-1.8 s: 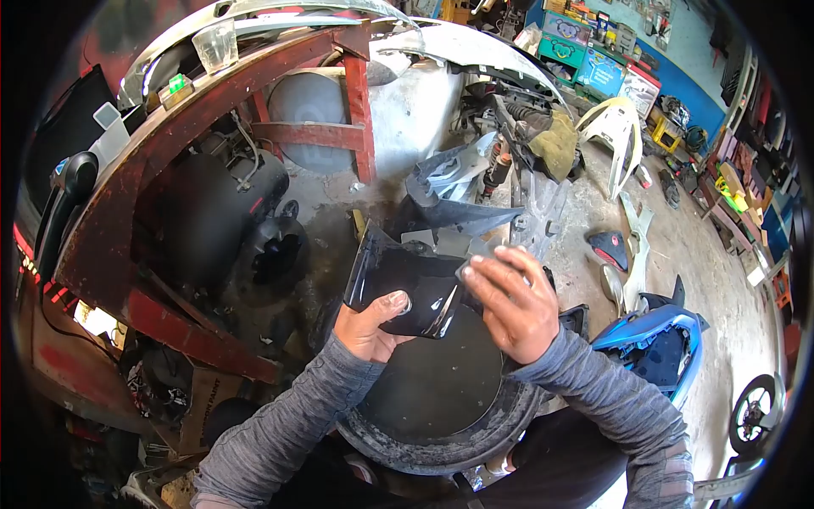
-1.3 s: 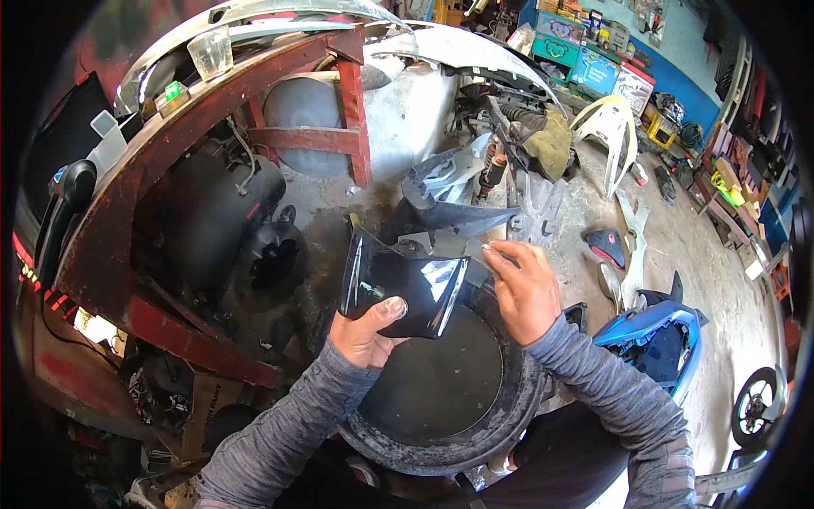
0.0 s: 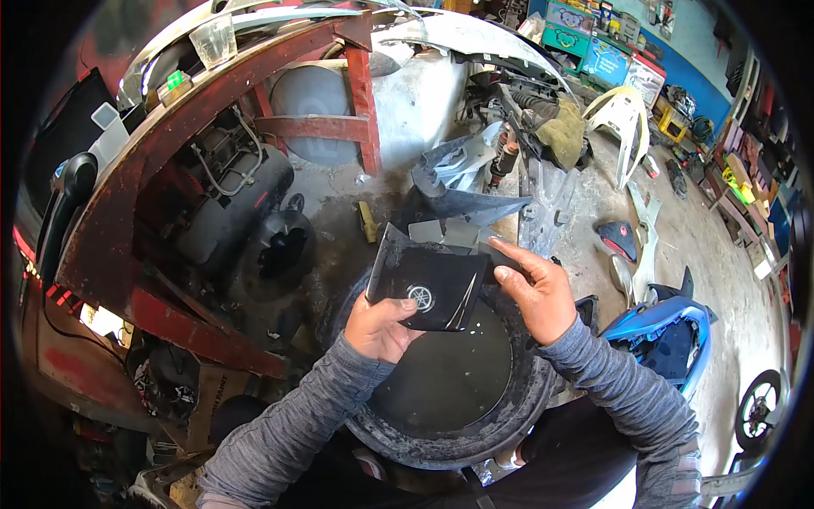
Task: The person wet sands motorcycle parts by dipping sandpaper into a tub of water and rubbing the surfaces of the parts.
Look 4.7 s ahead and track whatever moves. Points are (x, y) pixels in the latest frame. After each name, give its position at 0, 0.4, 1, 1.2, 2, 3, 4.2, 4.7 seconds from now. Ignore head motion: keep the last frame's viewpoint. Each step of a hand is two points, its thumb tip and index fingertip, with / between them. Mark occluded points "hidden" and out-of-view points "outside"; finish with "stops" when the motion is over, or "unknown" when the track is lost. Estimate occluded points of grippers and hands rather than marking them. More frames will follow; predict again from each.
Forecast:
black plastic motorcycle cover with Yamaha logo: (427, 280) (429, 283) (438, 314) (414, 345) (426, 294) (435, 283) (447, 293) (448, 292)
gray sandpaper piece: (488, 239) (485, 241) (473, 306) (476, 349) (475, 283) (501, 282) (492, 264) (474, 286)
left hand: (409, 295)/(426, 269) (428, 302)/(388, 271) (420, 317)/(419, 312) (408, 348)/(402, 337) (426, 323)/(418, 303) (427, 317)/(421, 286) (432, 317)/(445, 283) (411, 282)/(453, 274)
right hand: (499, 270)/(494, 242) (487, 286)/(490, 249) (478, 308)/(471, 294) (479, 339)/(474, 331) (473, 274)/(476, 263) (491, 288)/(488, 286) (497, 268)/(501, 250) (490, 285)/(484, 276)

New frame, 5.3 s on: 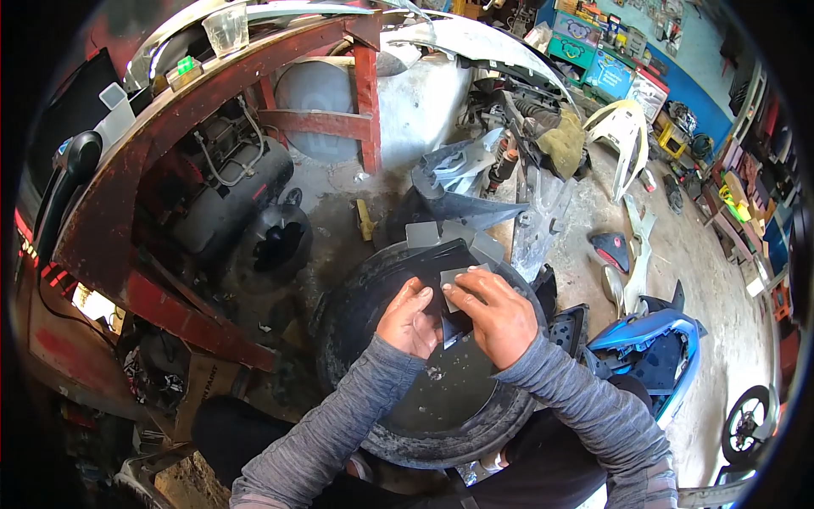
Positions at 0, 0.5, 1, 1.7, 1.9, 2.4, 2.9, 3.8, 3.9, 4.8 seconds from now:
black plastic motorcycle cover with Yamaha logo: (440, 280) (437, 271) (437, 256) (424, 275) (422, 273) (420, 278) (425, 276) (428, 269) (428, 266) (448, 272)
gray sandpaper piece: (454, 286) (452, 270) (474, 259) (463, 274) (467, 256) (474, 252) (464, 262) (444, 281) (442, 283) hidden
left hand: (427, 288)/(431, 272) (412, 276)/(441, 270) (412, 287)/(431, 261) (415, 308)/(445, 281) (414, 305)/(439, 267) (422, 309)/(441, 287) (421, 316)/(437, 294) (415, 280)/(437, 265) (395, 266)/(433, 253) (408, 267)/(446, 260)
right hand: (475, 315)/(453, 284) (466, 307)/(451, 273) (464, 308)/(453, 271) (454, 327)/(440, 294) (455, 303)/(447, 268) (462, 291)/(458, 260) (468, 289)/(463, 261) (456, 301)/(451, 266) (449, 326)/(440, 291) (450, 325)/(436, 292)

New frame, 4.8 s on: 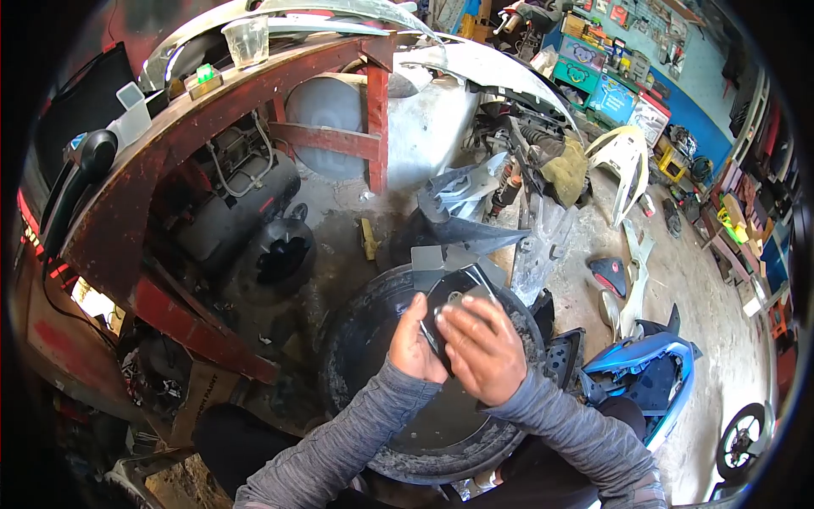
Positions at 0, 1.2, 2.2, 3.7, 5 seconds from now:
left hand: (418, 292)/(453, 287) (447, 324)/(464, 291) (456, 332)/(451, 287) (439, 324)/(455, 283) (462, 337)/(449, 301)
right hand: (455, 348)/(444, 317) (468, 323)/(462, 298) (477, 306)/(471, 280) (481, 303)/(477, 283) (466, 330)/(458, 305)

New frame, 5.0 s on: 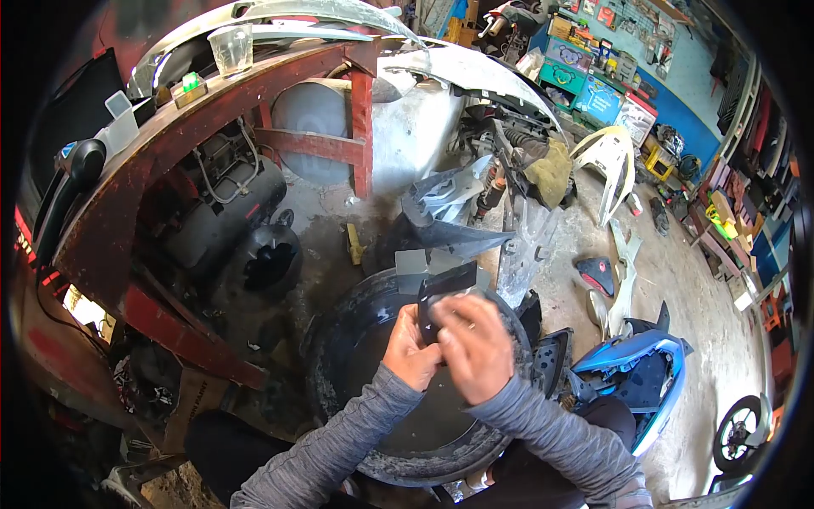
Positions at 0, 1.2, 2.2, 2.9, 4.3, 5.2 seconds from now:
black plastic motorcycle cover with Yamaha logo: (443, 290) (443, 295) (447, 310) (445, 309) (432, 316) (443, 318)
right hand: (446, 333)/(438, 308) (451, 331)/(444, 305) (478, 319)/(475, 291) (479, 316)/(474, 292) (448, 323)/(440, 301) (469, 304)/(466, 288)

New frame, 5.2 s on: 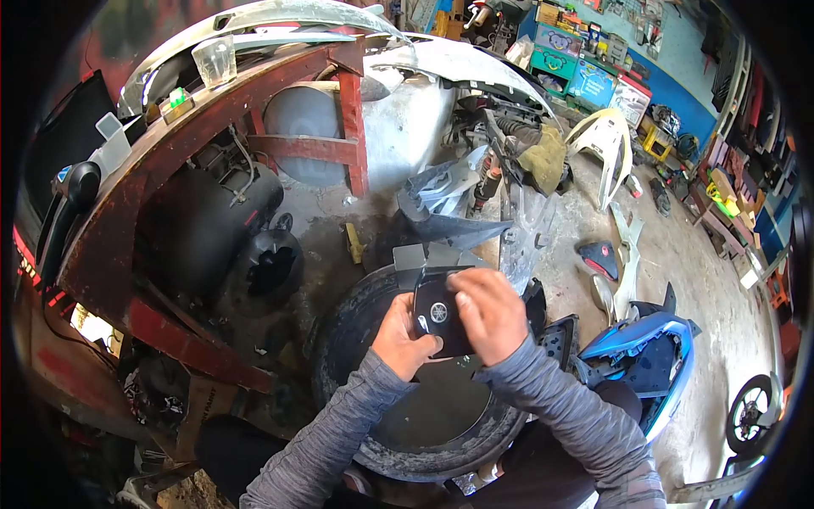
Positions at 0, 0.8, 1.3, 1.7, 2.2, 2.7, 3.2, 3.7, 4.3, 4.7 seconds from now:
black plastic motorcycle cover with Yamaha logo: (440, 310) (431, 312) (428, 300) (418, 323) (429, 317) (416, 282) (410, 282) (397, 315) (394, 337) (392, 333)
gray sandpaper piece: hidden hidden (483, 257) (471, 270) (454, 286) (435, 303) (449, 306) (457, 308) (469, 376) (419, 317)
left hand: (441, 332)/(431, 294) (430, 334)/(424, 294) (417, 315)/(411, 283) (446, 327)/(427, 298) (444, 330)/(431, 298) (392, 281)/(395, 272) (391, 286)/(392, 279) (383, 328)/(379, 291) (384, 329)/(375, 310) (378, 316)/(369, 301)
right hand: (463, 296)/(459, 279) (457, 292)/(451, 278) (501, 257)/(486, 251) (425, 317)/(420, 297) (446, 305)/(440, 287) (448, 323)/(439, 305) (434, 341)/(424, 325) (467, 291)/(455, 292) (458, 375)/(463, 371) (416, 315)/(412, 312)

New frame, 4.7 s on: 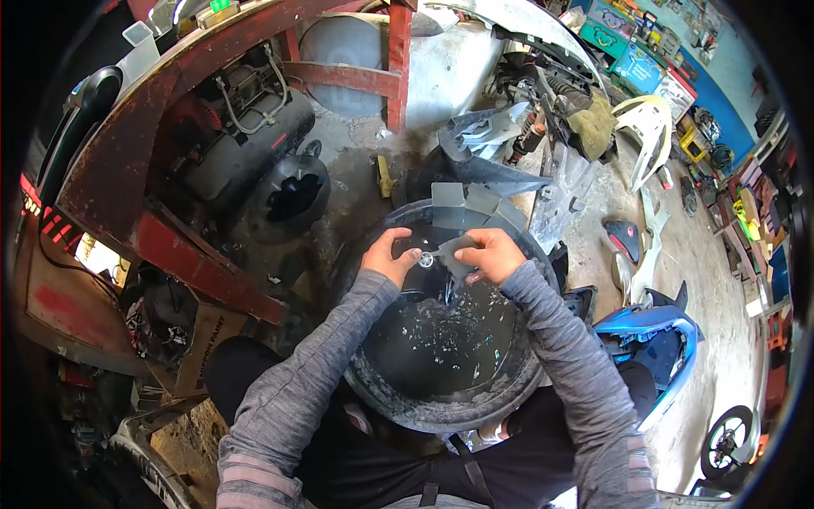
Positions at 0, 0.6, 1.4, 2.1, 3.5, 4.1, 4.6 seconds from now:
black plastic motorcycle cover with Yamaha logo: (425, 270) (429, 228) (425, 233) (423, 235) (437, 231) (441, 233) (444, 232)
gray sandpaper piece: (458, 256) (476, 251) (473, 260) (471, 258) (469, 259) (495, 244) (498, 247)
left hand: (413, 250)/(405, 233) (408, 222)/(424, 225) (418, 247)/(420, 232) (421, 253)/(423, 236) (441, 242)/(443, 230) (444, 253)/(448, 237) (446, 249)/(449, 238)
right hand: (456, 253)/(450, 250) (473, 245)/(467, 239) (494, 275)/(478, 260) (478, 297)/(458, 267) (477, 300)/(462, 278) (496, 281)/(485, 250) (492, 293)/(484, 261)

